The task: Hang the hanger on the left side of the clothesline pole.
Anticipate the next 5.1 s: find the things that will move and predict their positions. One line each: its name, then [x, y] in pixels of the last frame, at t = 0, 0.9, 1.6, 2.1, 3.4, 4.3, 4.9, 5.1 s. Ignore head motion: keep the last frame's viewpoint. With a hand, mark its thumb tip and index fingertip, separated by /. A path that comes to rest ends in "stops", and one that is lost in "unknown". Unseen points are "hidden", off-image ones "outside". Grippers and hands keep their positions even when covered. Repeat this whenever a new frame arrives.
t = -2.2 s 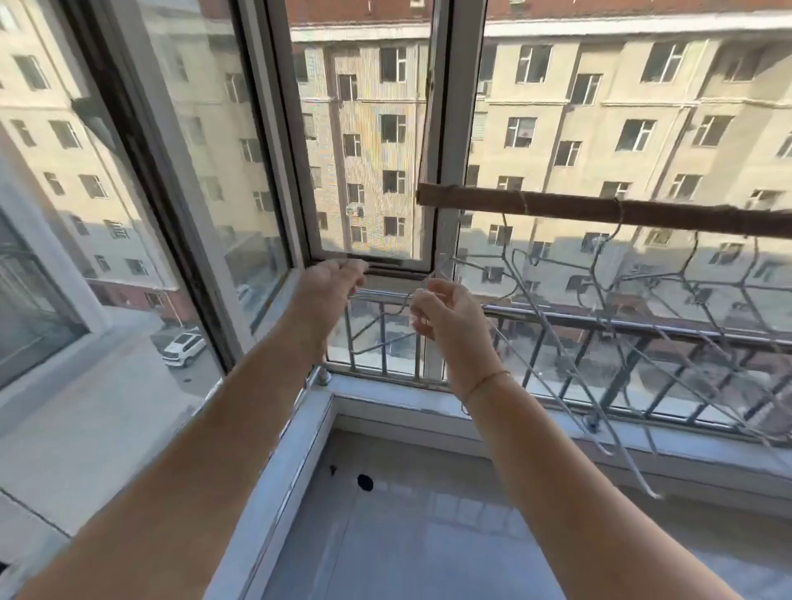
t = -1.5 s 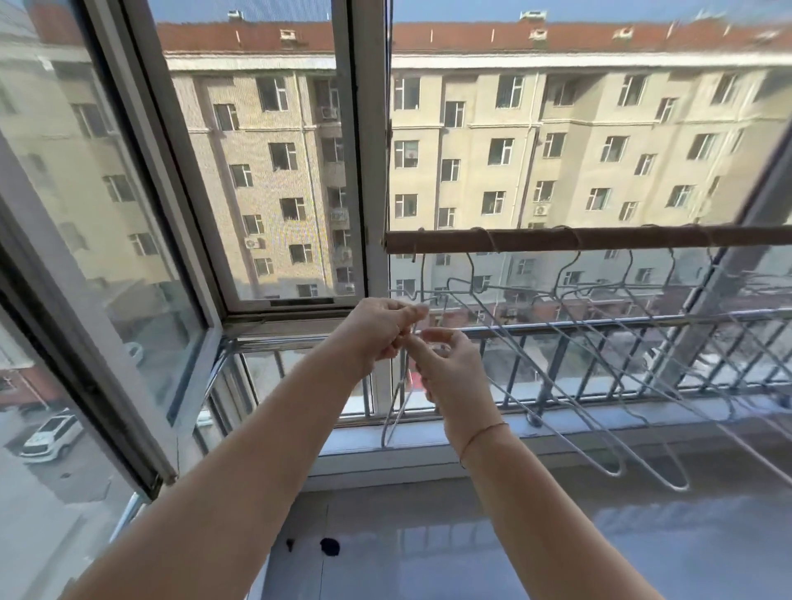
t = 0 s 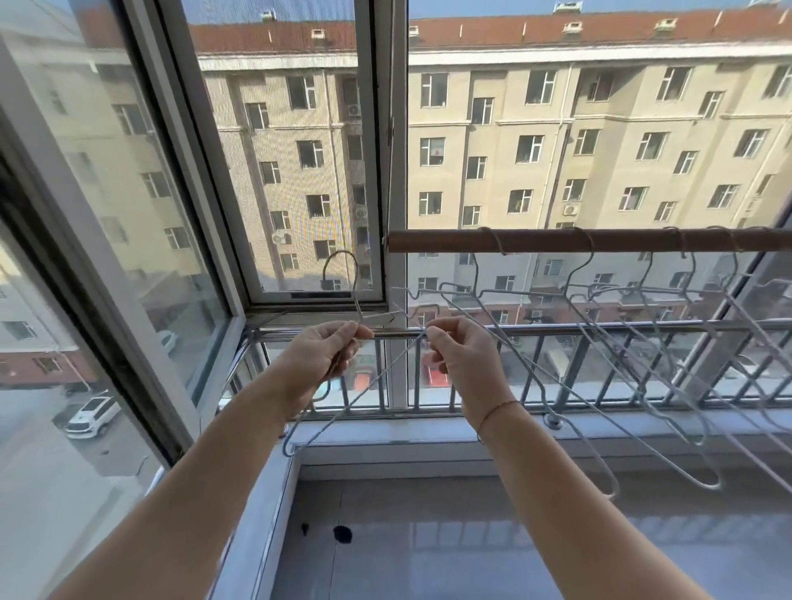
pale wire hanger: [356, 365] [363, 381] [431, 343] [421, 361] [393, 351] stops
white wire hanger: [501, 353] [501, 353] [501, 353] [501, 353] [479, 382] [475, 454] [529, 425] [513, 398]
left hand: [354, 324]/[374, 337] [343, 339]/[350, 342] [434, 306]/[450, 309] [409, 314]/[425, 326] [473, 330]/[479, 327] [455, 420]/[445, 418] [522, 351]/[539, 356] [502, 321]/[523, 329]
right hand: [430, 328]/[425, 328] [395, 377]/[392, 391] [453, 342]/[436, 348] [414, 357]/[402, 376] [486, 349]/[484, 378] [514, 455]/[510, 468] [523, 385]/[503, 376] [503, 360]/[477, 347]

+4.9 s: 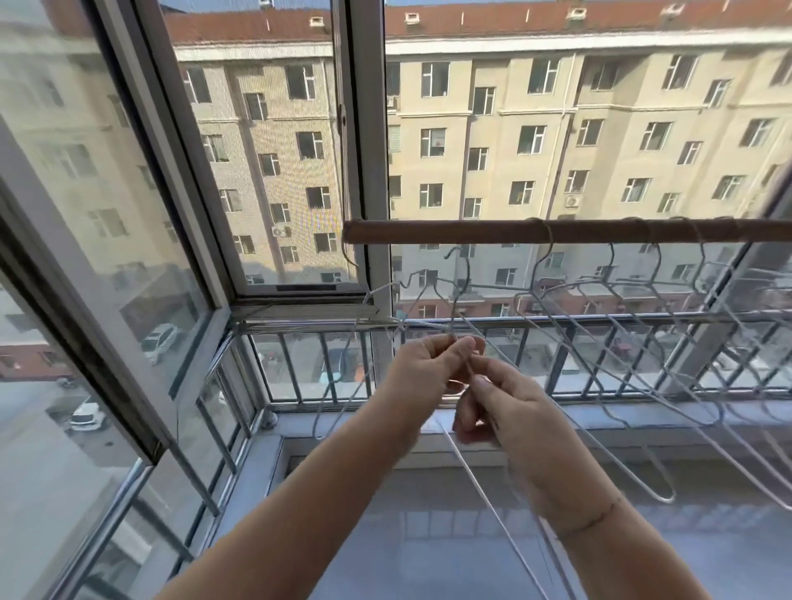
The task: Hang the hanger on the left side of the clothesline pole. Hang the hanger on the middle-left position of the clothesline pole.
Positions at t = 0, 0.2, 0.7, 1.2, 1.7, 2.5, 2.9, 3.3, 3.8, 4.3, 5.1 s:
white wire hanger: [476, 414] [461, 388] [404, 386] [377, 345] stops
white wire hanger: [631, 340] [631, 340] [631, 340] [631, 340] [626, 338] [583, 356] [563, 418] [598, 434] [653, 371] [584, 357] [551, 341]
pale pink wire hanger: hidden hidden [660, 342] [660, 342] [660, 342] [660, 342] [660, 342] [660, 342] [660, 342] [660, 342] [643, 371]
left hand: [471, 341]/[488, 347] [451, 312]/[473, 319] [394, 297]/[408, 307] [463, 304]/[446, 250] [631, 300]/[634, 310] [572, 342]/[592, 333] [538, 395]/[563, 399] [567, 370]/[560, 382] [637, 296]/[646, 303] [574, 300]/[568, 309] [658, 328]/[670, 339]
right hand: [468, 375]/[446, 366] [448, 350]/[421, 337] [390, 326]/[367, 319] [524, 316]/[517, 296] [636, 335]/[629, 312] [612, 338]/[596, 331] [593, 384]/[577, 358] [634, 419]/[623, 418] [655, 318]/[632, 310] [591, 328]/[564, 316] [669, 367]/[660, 346]

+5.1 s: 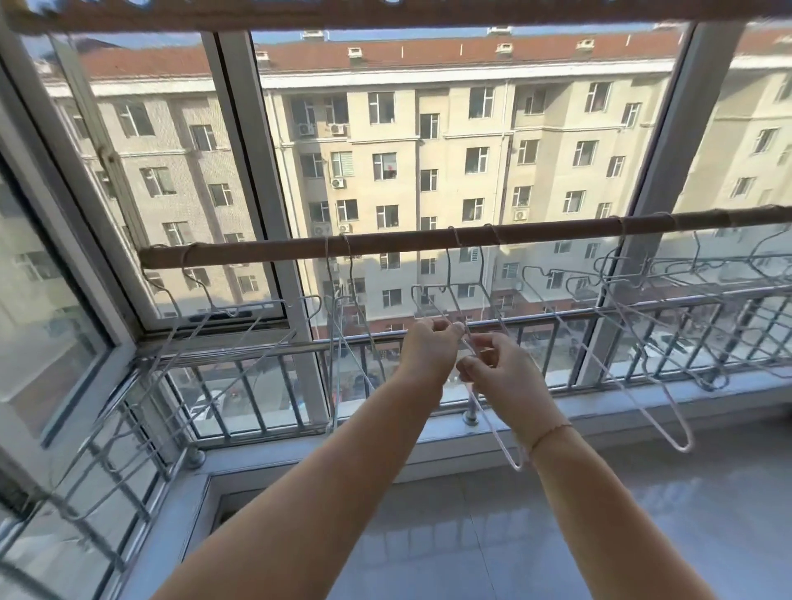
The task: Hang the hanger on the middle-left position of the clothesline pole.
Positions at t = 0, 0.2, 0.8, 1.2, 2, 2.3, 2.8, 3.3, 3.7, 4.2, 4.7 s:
pale pink wire hanger: [470, 365] [464, 356] [441, 396] [437, 422] [466, 430] [499, 426] [430, 362] [396, 347] stops
pale pink wire hanger: [507, 340] [507, 340] [507, 340] [507, 340] [507, 340] [507, 340] [507, 340] [507, 340] [512, 364] [480, 359] [508, 433]
left hand: [460, 325]/[467, 334] [461, 315]/[468, 316] [447, 359]/[453, 355] [417, 422]/[431, 414] [455, 389]/[452, 400] [474, 354]/[477, 364] [415, 286]/[427, 292] [430, 285]/[393, 263] [512, 309]/[523, 313] [492, 325]/[506, 321] [483, 409]/[496, 409]
right hand: [466, 359]/[465, 341] [471, 343]/[457, 337] [471, 349]/[458, 345] [479, 381]/[461, 359] [481, 407]/[479, 407] [471, 371]/[465, 372] [424, 311]/[410, 303] [498, 294]/[488, 279] [510, 365]/[505, 358] [541, 324]/[528, 326] [530, 399]/[532, 412]

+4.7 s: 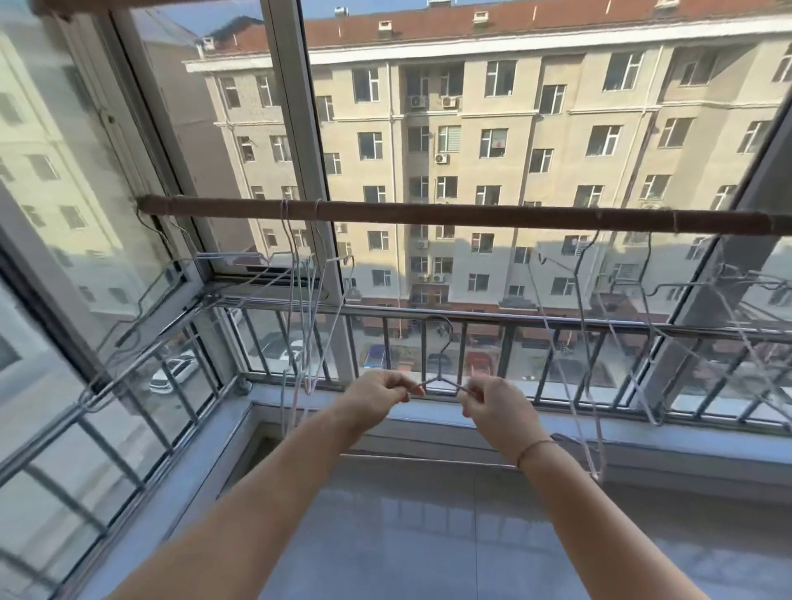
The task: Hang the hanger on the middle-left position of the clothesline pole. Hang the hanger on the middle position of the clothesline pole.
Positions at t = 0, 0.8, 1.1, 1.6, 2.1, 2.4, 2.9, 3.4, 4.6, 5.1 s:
pale pink wire hanger: [436, 421] [423, 336] [395, 345] [403, 311] stops
pale pink wire hanger: hidden [656, 343] [656, 343] [656, 343] [656, 343] [640, 344] [645, 321] [601, 365] [663, 350] [595, 339]
left hand: [405, 389]/[422, 393] [415, 261]/[424, 270] [393, 276]/[401, 283] [459, 251]/[435, 211] [698, 283]/[662, 266] [675, 288]/[638, 279] [650, 274]/[668, 277] [606, 367]/[618, 366] [681, 282]/[677, 291] [635, 296]/[607, 289]
right hand: [462, 392]/[460, 406] [410, 274]/[395, 282] [389, 285]/[374, 297] [460, 285]/[457, 285] [658, 320]/[668, 309] [648, 331]/[650, 325] [657, 288]/[650, 293] [660, 352]/[647, 346] [680, 321]/[667, 317] [619, 315]/[605, 317]

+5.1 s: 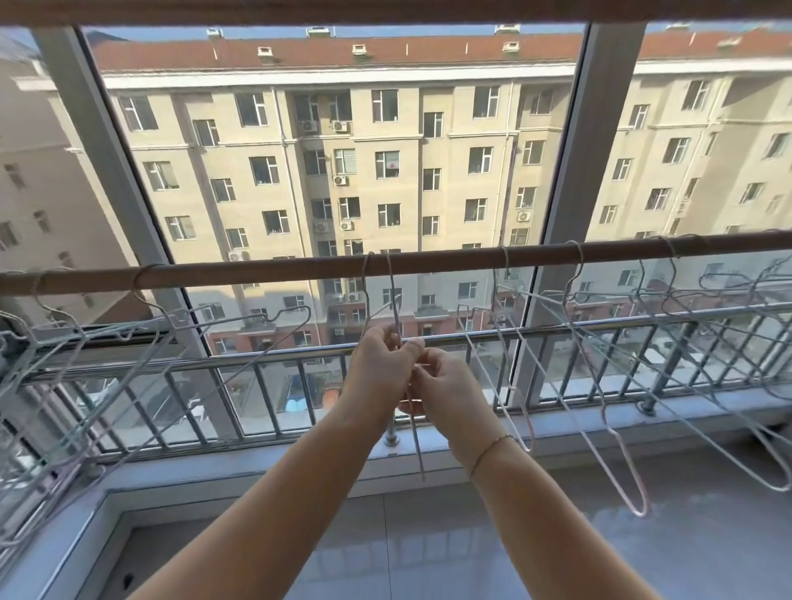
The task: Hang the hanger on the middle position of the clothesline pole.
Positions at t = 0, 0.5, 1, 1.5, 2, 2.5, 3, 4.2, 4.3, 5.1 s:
pale pink wire hanger: [406, 377] [394, 361] stops
pale pink wire hanger: [501, 353] [501, 353] [491, 360] [493, 377] [493, 385] [470, 416] [499, 380] [440, 375] [437, 375] [412, 360]
left hand: [419, 336]/[403, 329] [547, 339]/[529, 299] [492, 312]/[479, 299] [499, 326]/[512, 332] [500, 355]/[504, 350] [457, 406]/[472, 405] [480, 349]/[493, 367] [435, 335]/[454, 339] [434, 339]/[440, 335] [688, 303]/[661, 279]
right hand: [403, 359]/[395, 362] [558, 343]/[559, 323] [523, 363]/[518, 342] [504, 371]/[502, 366] [513, 372]/[502, 377] [509, 409]/[492, 391] [534, 385]/[522, 394] [437, 356]/[428, 368] [436, 359]/[427, 370] [678, 332]/[668, 310]

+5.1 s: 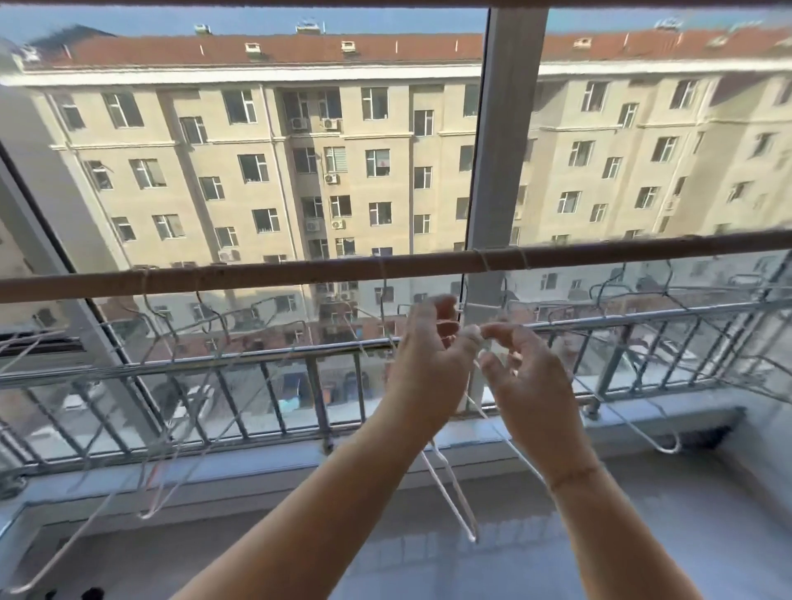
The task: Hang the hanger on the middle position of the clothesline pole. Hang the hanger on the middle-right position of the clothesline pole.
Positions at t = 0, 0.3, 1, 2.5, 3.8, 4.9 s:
white wire hanger: [489, 371] [493, 351] [462, 385] [471, 462] [457, 412] [446, 377]
left hand: [475, 321]/[462, 294] [492, 334]/[474, 324] [455, 322]/[469, 317] [448, 438]/[438, 443] [434, 324]/[455, 327] [533, 327]/[535, 333]
right hand: [480, 351]/[477, 326] [502, 384]/[497, 342] [474, 362]/[466, 351] [503, 450]/[497, 460] [439, 376]/[427, 354] [540, 380]/[536, 366]

